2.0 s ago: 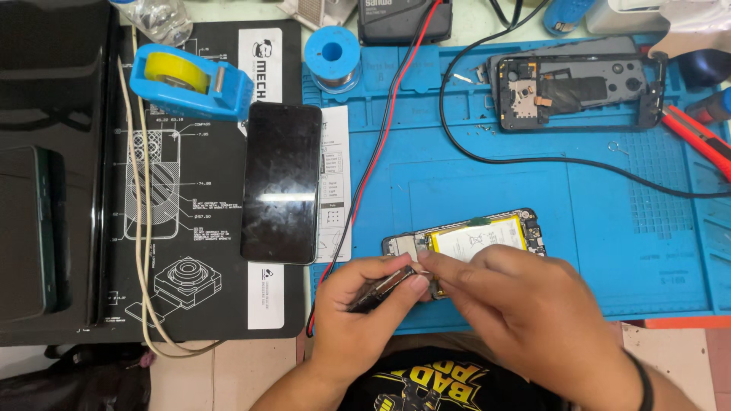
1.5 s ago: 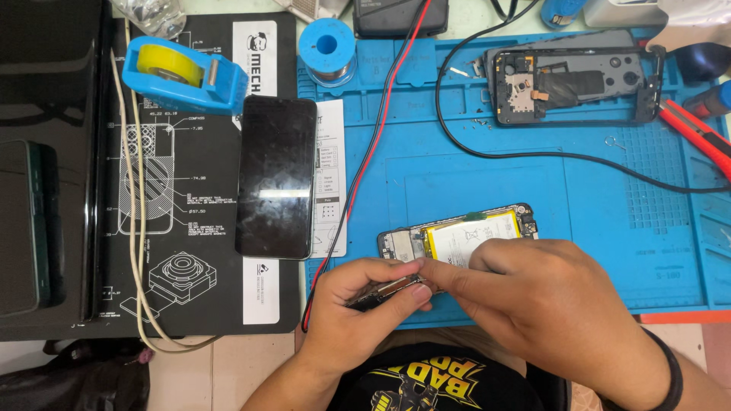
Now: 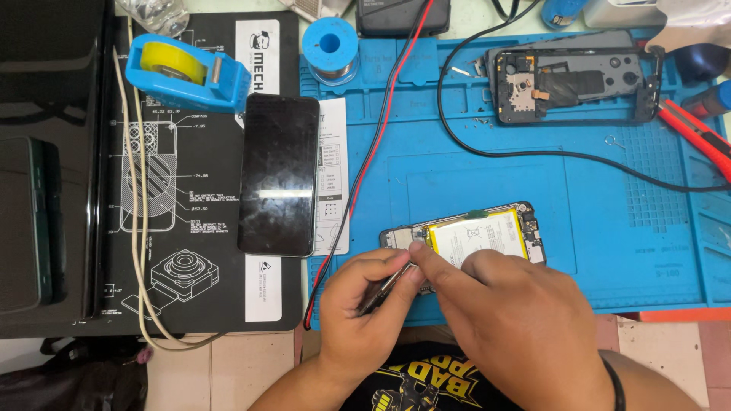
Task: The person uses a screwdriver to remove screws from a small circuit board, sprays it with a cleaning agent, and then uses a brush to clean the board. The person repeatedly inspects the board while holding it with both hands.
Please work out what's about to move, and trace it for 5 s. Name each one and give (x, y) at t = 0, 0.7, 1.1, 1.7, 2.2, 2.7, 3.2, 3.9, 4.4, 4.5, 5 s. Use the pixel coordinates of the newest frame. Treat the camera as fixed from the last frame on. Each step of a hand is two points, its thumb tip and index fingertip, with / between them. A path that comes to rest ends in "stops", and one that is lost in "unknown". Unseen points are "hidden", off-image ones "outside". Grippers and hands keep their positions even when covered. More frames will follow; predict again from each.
small phone circuit board: (384, 288) (382, 286) (385, 286) (391, 287) (384, 284) (387, 284) (400, 290) (380, 289) (377, 289) (379, 289) (449, 283)
opened phone with yellow-edged battery: (461, 244) (461, 244) (461, 244) (461, 244) (461, 244) (461, 244) (461, 244) (472, 254) (459, 210) (453, 208) (466, 196)
left hand: (415, 279)/(408, 263) (416, 286)/(412, 261) (418, 287)/(417, 263) (422, 287)/(417, 261) (414, 277)/(407, 256) (415, 285)/(418, 260) (383, 268)/(415, 258) (305, 249)/(398, 248) (370, 287)/(390, 265) (386, 288)/(395, 264) (452, 283)/(453, 265)
right hand: (443, 292)/(417, 248) (447, 288)/(414, 247) (450, 287)/(423, 254) (451, 285)/(422, 253) (443, 285)/(416, 244) (460, 289)/(429, 259) (470, 290)/(435, 266) (510, 299)/(501, 204) (492, 258)/(484, 162) (488, 255)/(483, 162) (597, 213)/(608, 162)

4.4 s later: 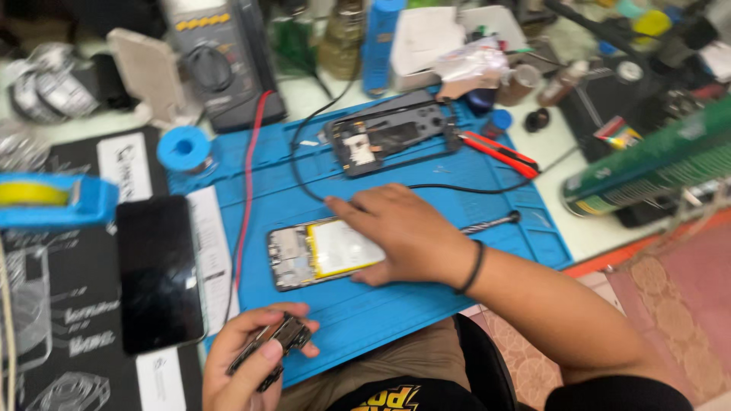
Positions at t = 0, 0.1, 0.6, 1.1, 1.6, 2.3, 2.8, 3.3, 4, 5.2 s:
small phone circuit board: (272, 342) (278, 341) (349, 315) (353, 301) (354, 303) (356, 299) (358, 294) (358, 296) (359, 295) (337, 311)
opened phone with yellow-edged battery: (335, 248) (330, 248) (335, 233) stops
black and green toothbrush: hidden hidden hidden hidden (508, 16) outside outside outside outside (506, 126)
left hand: (264, 342)/(282, 316) (284, 339)/(290, 313) (352, 314)/(347, 298) (362, 311)/(349, 288) (371, 316)/(351, 293) (369, 315)/(354, 287) (374, 308)/(359, 282) (373, 317)/(358, 286) (373, 315)/(357, 284) (345, 334)/(327, 291)
right hand: (365, 281)/(330, 205) (362, 280)/(330, 204) (423, 222)/(419, 182) (511, 61)/(500, 45) (544, 36)/(529, 16) outside outside outside outside (516, 140)/(501, 116)

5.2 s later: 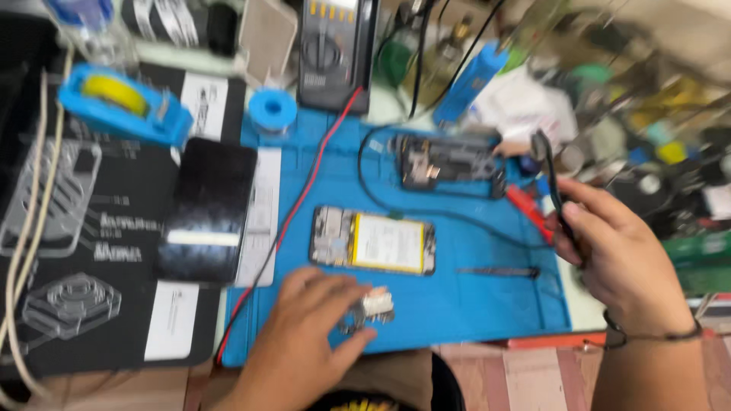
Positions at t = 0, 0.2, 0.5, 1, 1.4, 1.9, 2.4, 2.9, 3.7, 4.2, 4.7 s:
small phone circuit board: (368, 309) (364, 307) (366, 302) (366, 299) (363, 297) (364, 297) (359, 296) stops
black and green toothbrush: (556, 196) (478, 294) (438, 304) (409, 296) (429, 295) (402, 293) (420, 292) (403, 290) (414, 289) (404, 293) (415, 288)
left hand: (369, 333)/(365, 287) (360, 332)/(355, 276) (363, 326)/(358, 273) (361, 323)/(357, 266) (354, 322)/(353, 257) (353, 322)/(350, 257) (349, 321)/(346, 260) (350, 320)/(348, 260) (349, 314)/(343, 253) stops
right hand: (563, 211)/(553, 187) (495, 305)/(481, 278) (460, 329)/(432, 300) (451, 311)/(412, 291) (455, 311)/(417, 290) (444, 306)/(407, 288) (440, 306)/(404, 288) (437, 303)/(402, 285) (437, 304)/(403, 287) (448, 304)/(414, 288) (446, 304)/(414, 286)

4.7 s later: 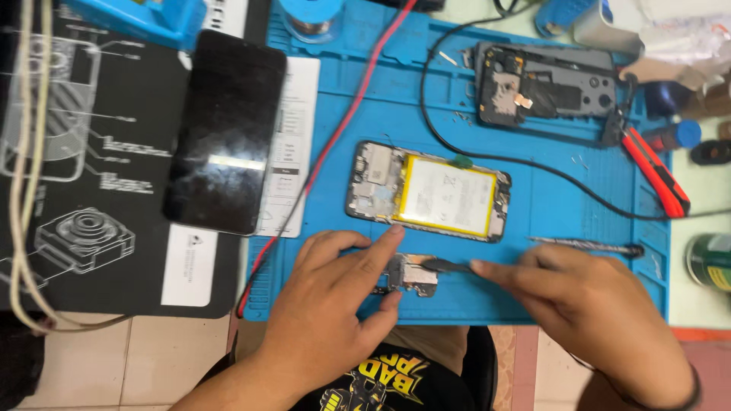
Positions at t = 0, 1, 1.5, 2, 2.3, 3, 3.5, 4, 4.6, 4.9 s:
small phone circuit board: (407, 275) (405, 271) (398, 272) (396, 253) (586, 113) outside outside outside outside outside
black and green toothbrush: (476, 268) (581, 258) outside outside stops
left hand: (396, 298)/(397, 227) (392, 294)/(393, 229) (381, 295)/(390, 241) (378, 266)/(365, 197) (536, 183)/outside unknown
right hand: (514, 292)/(475, 266) (618, 288)/(592, 246) (711, 1)/outside outside (705, 102)/(714, 10) outside outside outside outside outside

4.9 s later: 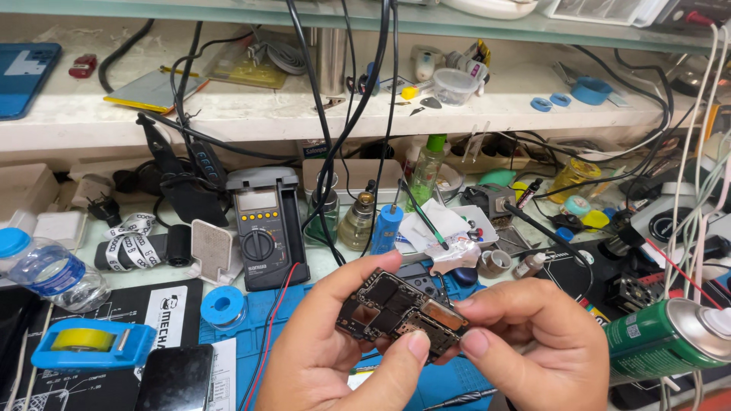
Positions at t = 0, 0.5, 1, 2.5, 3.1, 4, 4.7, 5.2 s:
small phone circuit board: (402, 315) (402, 318) (418, 316) (395, 306) (403, 312) (420, 312) (386, 296) (397, 301)
left hand: (418, 346)/(391, 263) (418, 352)/(402, 264) (421, 337)/(426, 282) (407, 333)/(385, 253) (418, 343)/(412, 266) (420, 337)/(425, 273) (400, 322)/(362, 236) (412, 318)/(363, 272)
right hand: (474, 338)/(479, 309) (468, 342)/(474, 313) (460, 317)/(470, 300) (463, 329)/(462, 304) (453, 330)/(457, 307) (453, 319)/(458, 299) (439, 331)/(467, 308) (452, 316)/(479, 301)

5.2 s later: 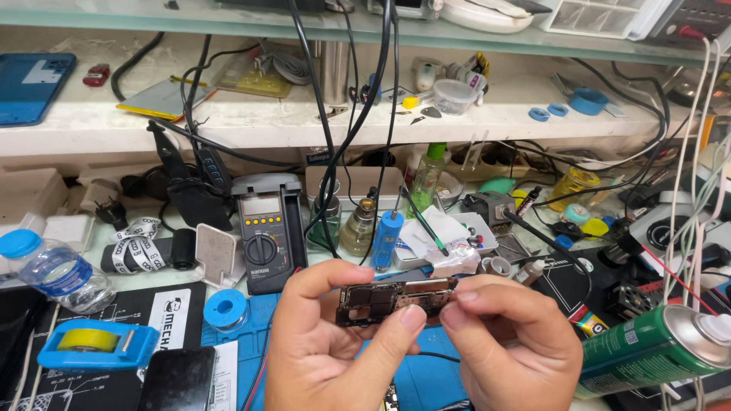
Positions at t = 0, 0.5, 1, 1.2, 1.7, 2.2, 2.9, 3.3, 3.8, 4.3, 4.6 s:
small phone circuit board: (396, 301) (398, 305) (398, 305) (396, 304) (388, 305) (398, 297) (397, 292) (400, 295) (405, 298) (412, 306) (430, 310)
left hand: (411, 317)/(364, 272) (414, 324)/(364, 278) (413, 325)/(373, 279) (412, 321)/(377, 271) (405, 329)/(368, 236) (410, 329)/(375, 252) (408, 328)/(375, 246) (408, 330)/(378, 247) (413, 335)/(386, 257) (417, 330)/(408, 271) (425, 331)/(422, 280)
right hand: (450, 317)/(477, 302) (452, 315)/(475, 302) (452, 317)/(470, 298) (452, 318)/(475, 295) (432, 337)/(459, 314) (432, 345)/(458, 327) (455, 332)/(466, 299) (457, 334)/(467, 302) (454, 334)/(469, 311) (453, 324)/(470, 306) (455, 317)/(473, 304)

